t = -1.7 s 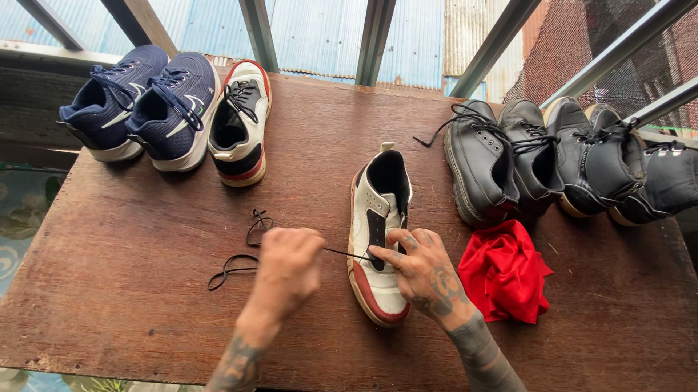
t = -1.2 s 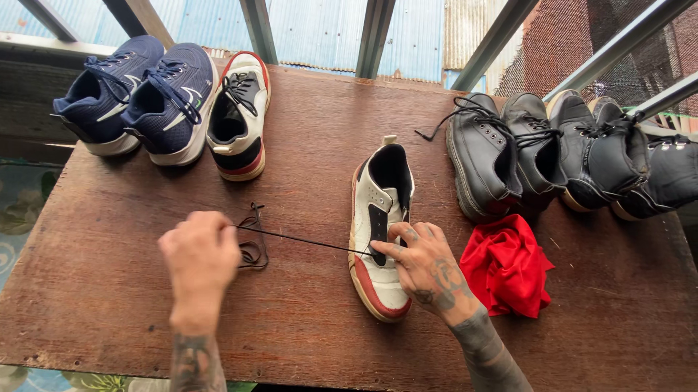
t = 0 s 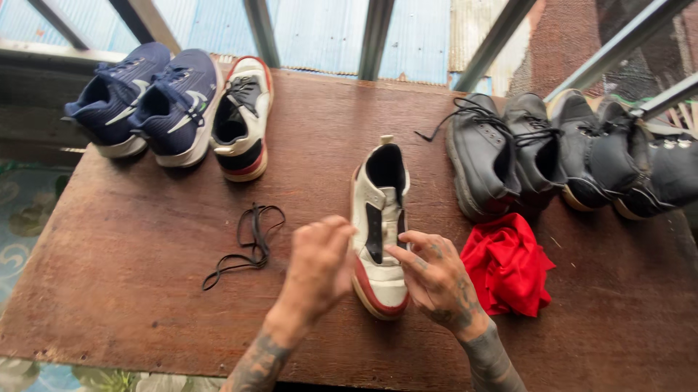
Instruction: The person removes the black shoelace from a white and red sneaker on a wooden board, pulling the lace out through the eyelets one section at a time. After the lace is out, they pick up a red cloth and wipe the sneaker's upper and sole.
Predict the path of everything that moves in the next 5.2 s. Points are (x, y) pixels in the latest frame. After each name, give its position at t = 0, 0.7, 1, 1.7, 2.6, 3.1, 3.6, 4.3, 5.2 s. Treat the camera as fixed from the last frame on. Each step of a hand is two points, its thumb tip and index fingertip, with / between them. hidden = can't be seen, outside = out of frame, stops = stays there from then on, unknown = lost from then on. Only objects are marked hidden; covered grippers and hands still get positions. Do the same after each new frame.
white and red sneaker: (380, 231) (380, 231) (380, 231) (380, 231) (372, 225) (371, 227) (391, 230) (396, 223) (380, 213)
red cloth: (507, 266) (496, 248) (501, 254) (460, 218) (405, 195) (414, 192) (460, 172) (344, 247) (314, 260)
left hand: (353, 254)/(355, 232) (475, 279)/(494, 231) (477, 259)/(494, 222) (425, 216)/(400, 174) (358, 250)/(353, 198) (320, 287)/(337, 230) (323, 290)/(349, 239) (325, 288)/(344, 236) (337, 264)/(339, 224)
right hand: (403, 267)/(388, 245) (493, 282)/(491, 252) (495, 259)/(513, 234) (452, 231)/(465, 201) (403, 212)/(408, 178) (415, 211)/(411, 186) (440, 193)/(441, 176) (358, 274)/(351, 256) (337, 288)/(332, 283)

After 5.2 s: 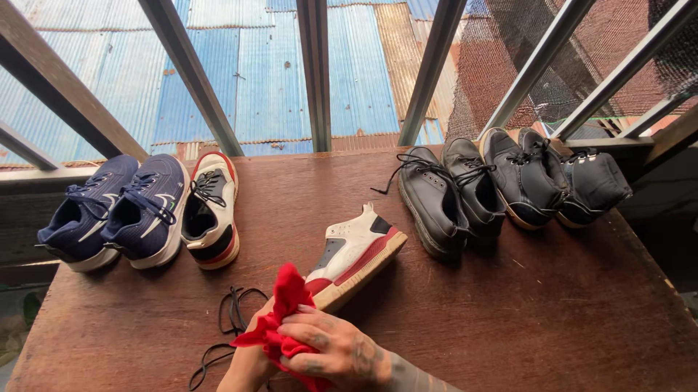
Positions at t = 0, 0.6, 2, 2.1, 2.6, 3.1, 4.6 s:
white and red sneaker: (347, 261) (346, 253) (345, 262) (343, 259) (363, 266) (350, 279) (379, 276)
red cloth: (284, 327) (298, 298) (399, 210) (390, 216) (327, 286) (349, 251) (313, 257)
left hand: (312, 323)/(308, 281) (307, 325)/(300, 293) (294, 326)/(303, 288) (296, 323)/(305, 286) (295, 316)/(313, 288) (301, 313)/(314, 291) (300, 309)/(296, 276)
right hand: (311, 350)/(305, 346) (332, 316)/(316, 302) (399, 242)/(399, 221) (389, 247)/(379, 230) (351, 302)/(336, 292) (340, 282)/(332, 262) (323, 287)/(314, 271)

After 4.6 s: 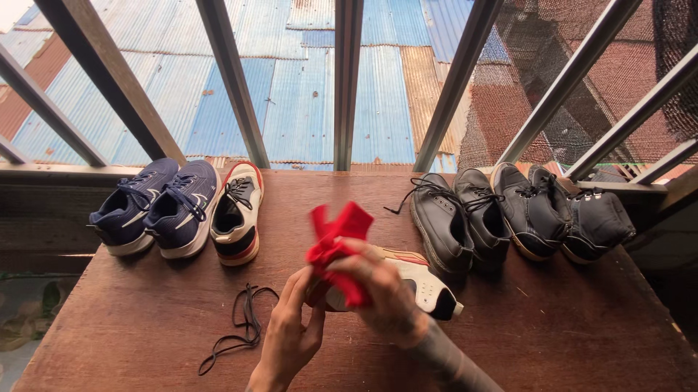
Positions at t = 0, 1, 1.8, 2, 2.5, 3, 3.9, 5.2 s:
white and red sneaker: (395, 281) (391, 295) (377, 301) (401, 291) (367, 294) (369, 288) (385, 278) (360, 277)
red cloth: (338, 250) (329, 284) (430, 258) (366, 271) (396, 262) (378, 274) (342, 253) (354, 260)
left hand: (319, 302)/(318, 271) (329, 321)/(328, 285) (317, 319)/(317, 282) (317, 318)/(318, 284) (319, 305)/(319, 267) (318, 298)/(318, 265) (317, 300)/(314, 268) (339, 327)/(312, 277)
right hand: (345, 279)/(338, 263) (348, 320)/(338, 308) (426, 279)/(434, 257) (359, 326)/(348, 300) (384, 310)/(376, 290) (385, 324)/(371, 305) (341, 305)/(325, 279) (371, 283)/(369, 262)

